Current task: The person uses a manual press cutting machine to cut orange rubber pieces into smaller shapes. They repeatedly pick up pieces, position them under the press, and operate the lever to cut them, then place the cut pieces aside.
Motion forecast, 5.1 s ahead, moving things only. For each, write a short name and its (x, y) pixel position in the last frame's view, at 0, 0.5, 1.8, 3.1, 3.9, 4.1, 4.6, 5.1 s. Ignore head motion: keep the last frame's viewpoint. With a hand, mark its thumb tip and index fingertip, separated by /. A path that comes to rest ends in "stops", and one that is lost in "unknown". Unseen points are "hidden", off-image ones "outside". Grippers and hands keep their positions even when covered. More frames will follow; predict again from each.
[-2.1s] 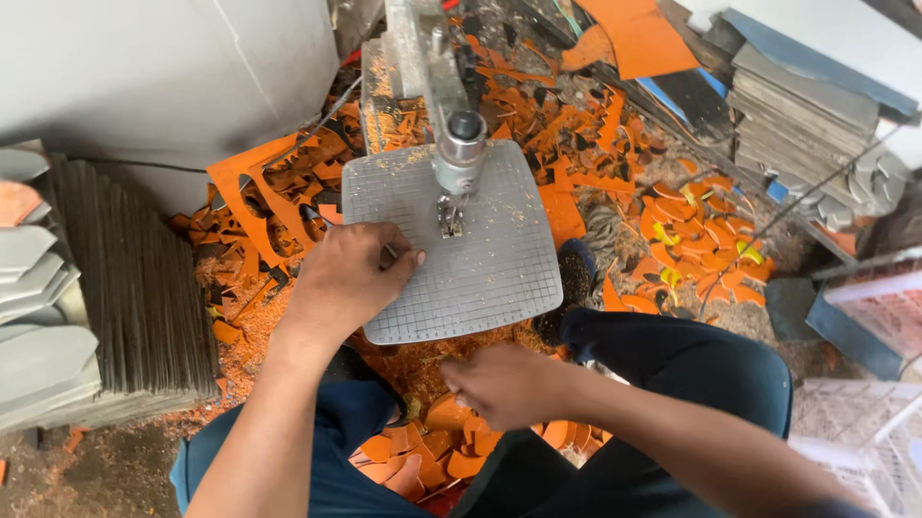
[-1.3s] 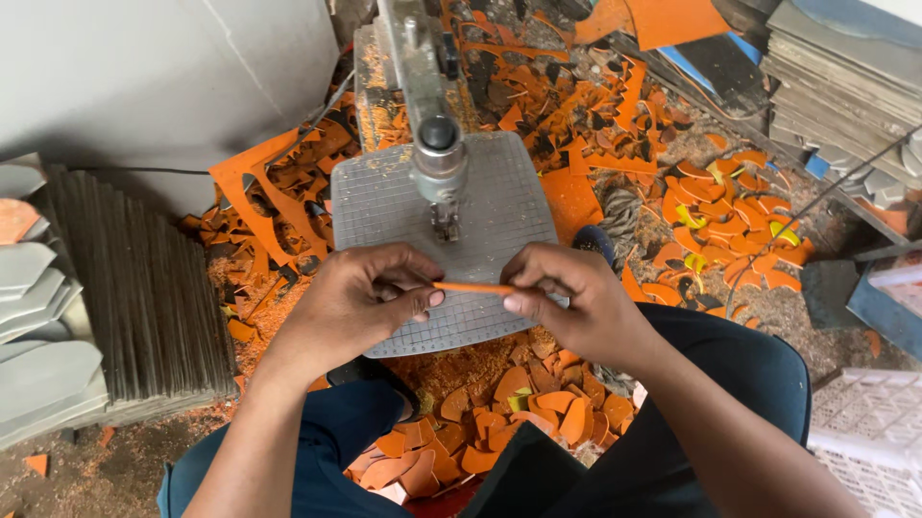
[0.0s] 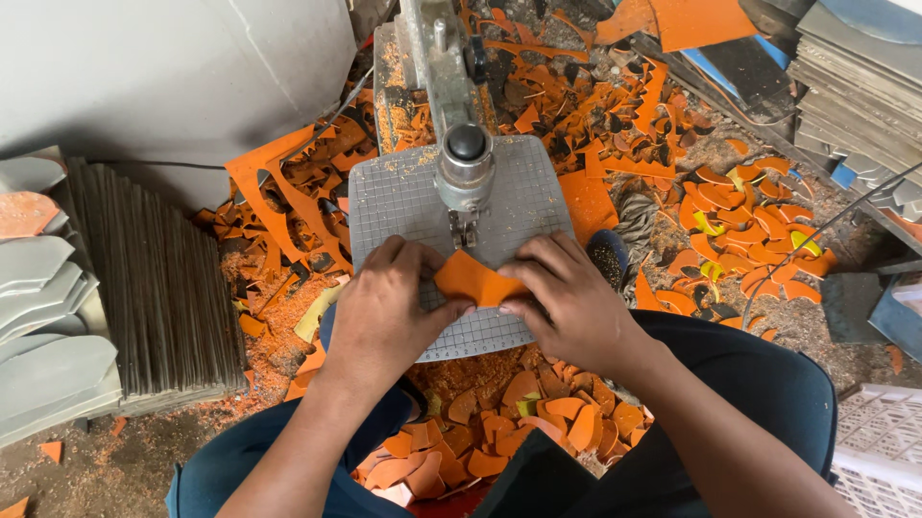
curved orange rubber piece: (477, 281) (474, 281) (473, 272) (463, 265) (459, 266) (458, 265) (461, 262) (466, 264)
left hand: (467, 310)/(433, 271) (467, 310)/(432, 276) (465, 295)/(443, 252) (450, 286)/(443, 235) (440, 282)/(442, 231) (442, 278)/(448, 233) (440, 274)/(450, 225) (468, 296)/(443, 235)
right hand: (506, 309)/(508, 273) (503, 318)/(508, 276) (504, 301)/(506, 269) (484, 295)/(498, 275) (475, 300)/(490, 284) (473, 299)/(487, 279) (467, 295)/(485, 273) (488, 308)/(510, 255)

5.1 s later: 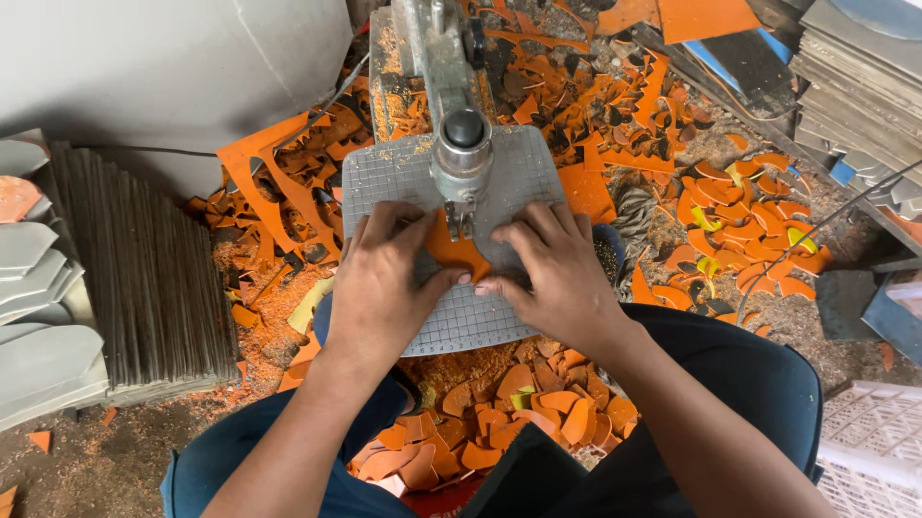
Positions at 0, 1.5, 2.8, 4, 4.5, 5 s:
curved orange rubber piece: (455, 249) (451, 237) (444, 224) (444, 220) (441, 217) (442, 211)
left hand: (458, 282)/(432, 218) (448, 265)/(443, 199) (436, 253)/(442, 192) (455, 261)/(436, 204) (448, 258)/(439, 197) (447, 253)/(442, 195)
right hand: (478, 294)/(501, 239) (460, 280)/(490, 214) (446, 266)/(494, 208) (519, 232)/(487, 214) (520, 231)/(487, 210) (522, 230)/(489, 206)

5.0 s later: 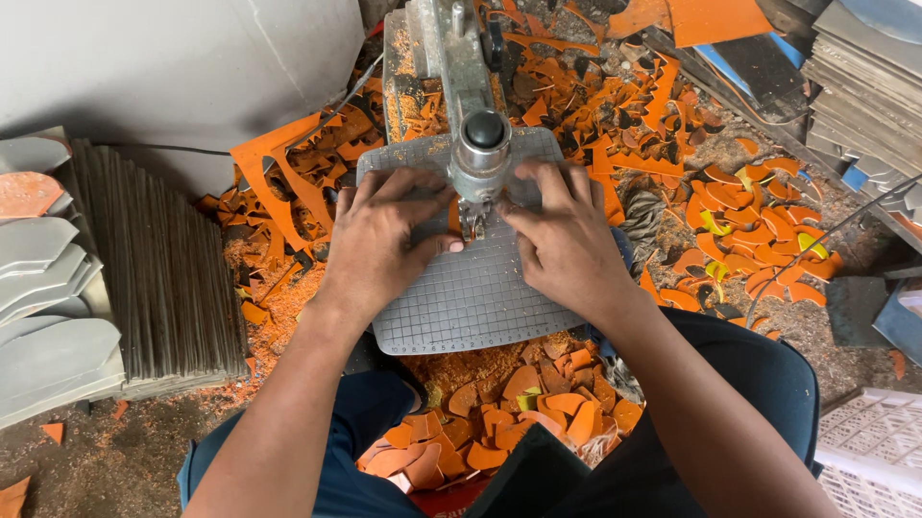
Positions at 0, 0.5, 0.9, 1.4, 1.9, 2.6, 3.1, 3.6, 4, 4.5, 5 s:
curved orange rubber piece: (454, 214) (450, 198) (518, 185) (703, 210) hidden hidden hidden hidden hidden hidden hidden
curved orange rubber piece: hidden hidden hidden hidden hidden hidden hidden (503, 285) (501, 287) (482, 272) (479, 269)
left hand: (458, 256)/(454, 198) (415, 181)/(409, 170) (384, 188)/(378, 183) (389, 199)/(388, 189) (402, 215)/(393, 198) (408, 222)/(399, 194) (409, 225)/(396, 191) (457, 270)/(460, 297) (462, 285)/(457, 296) (458, 293)/(433, 251) (465, 300)/(445, 256)
right hand: (533, 234)/(500, 210) (515, 215)/(509, 190) (529, 210)/(547, 208) (673, 227)/(714, 243) (508, 369)/(495, 348) (509, 392)/(498, 375) (515, 400)/(509, 391) (537, 288)/(522, 273) (524, 319)/(517, 269) (520, 306)/(516, 269) (511, 300)/(511, 264)

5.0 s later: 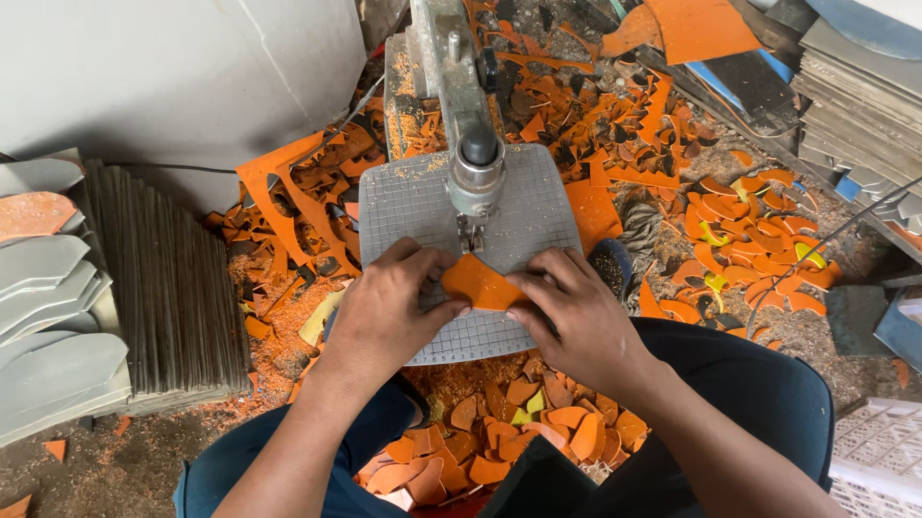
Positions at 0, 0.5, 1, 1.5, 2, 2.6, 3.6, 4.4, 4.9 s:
curved orange rubber piece: (480, 283) (483, 288) (480, 290) (480, 281) (478, 277) (477, 276) (470, 270) (466, 263) (466, 263)
left hand: (466, 314)/(447, 271) (465, 318)/(441, 279) (464, 319)/(436, 276) (467, 313)/(448, 263) (464, 301)/(450, 254) (461, 297)/(453, 246) (450, 287)/(455, 240) (442, 276)/(457, 227) (444, 274)/(457, 225)
right hand: (512, 315)/(511, 279) (509, 319)/(515, 280) (510, 322)/(514, 284) (511, 313)/(513, 278) (505, 305)/(510, 271) (504, 304)/(510, 274) (492, 301)/(504, 283) (479, 296)/(494, 276) (477, 295)/(495, 274)

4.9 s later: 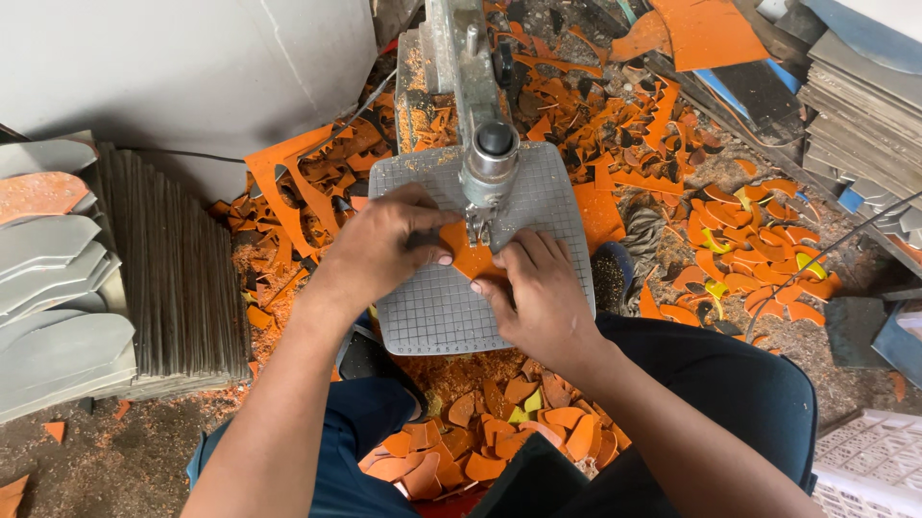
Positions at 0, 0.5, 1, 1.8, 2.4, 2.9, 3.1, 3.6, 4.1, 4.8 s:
curved orange rubber piece: (470, 253) (473, 259) (470, 254) (464, 248) (464, 235) (462, 229) stops
left hand: (447, 264)/(461, 216) (477, 293)/(454, 224) (472, 287)/(453, 221) (462, 280)/(459, 215) (456, 273)/(461, 207) (457, 269)/(464, 202) (456, 267)/(464, 204) (458, 272)/(455, 179) (478, 278)/(448, 206) (474, 272)/(452, 202)
right hand: (480, 286)/(498, 265) (494, 294)/(515, 280) (486, 289)/(510, 274) (473, 285)/(511, 237) (467, 280)/(512, 216) (465, 278)/(511, 205) (462, 278)/(509, 207) (502, 257)/(512, 207) (538, 238)/(507, 218) (538, 235)/(507, 214)

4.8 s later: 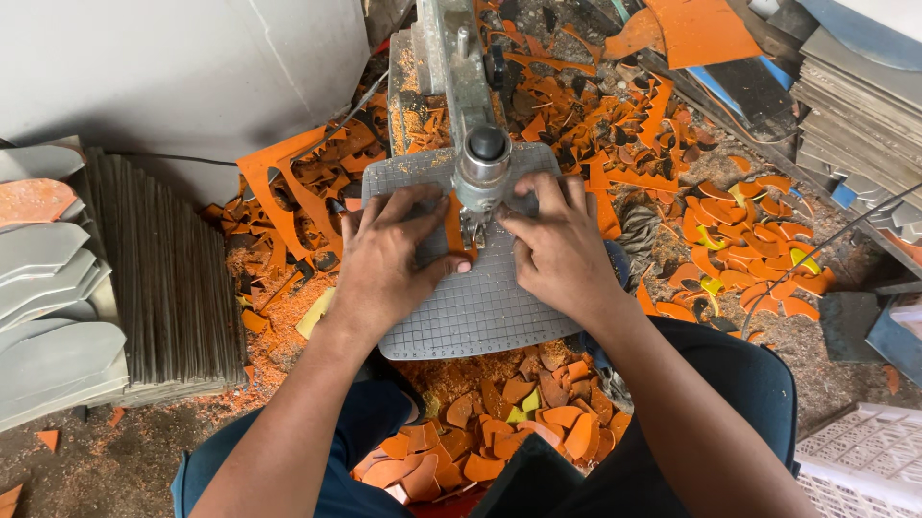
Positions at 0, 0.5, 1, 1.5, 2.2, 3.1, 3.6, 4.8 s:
curved orange rubber piece: (455, 229) (455, 224) (457, 219) (451, 206) (555, 209) hidden hidden hidden
left hand: (468, 278)/(446, 207) (464, 273)/(448, 203) (463, 266)/(448, 202) (445, 237)/(425, 194) (385, 209)/(382, 200) (404, 230)/(407, 214) (412, 237)/(410, 219) (423, 238)/(414, 220)
right hand: (533, 240)/(502, 219) (532, 236)/(504, 216) (537, 237)/(507, 213) (536, 232)/(511, 204) (578, 234)/(590, 217) (528, 238)/(526, 227) (575, 281)/(601, 268) (463, 437)/(466, 429)

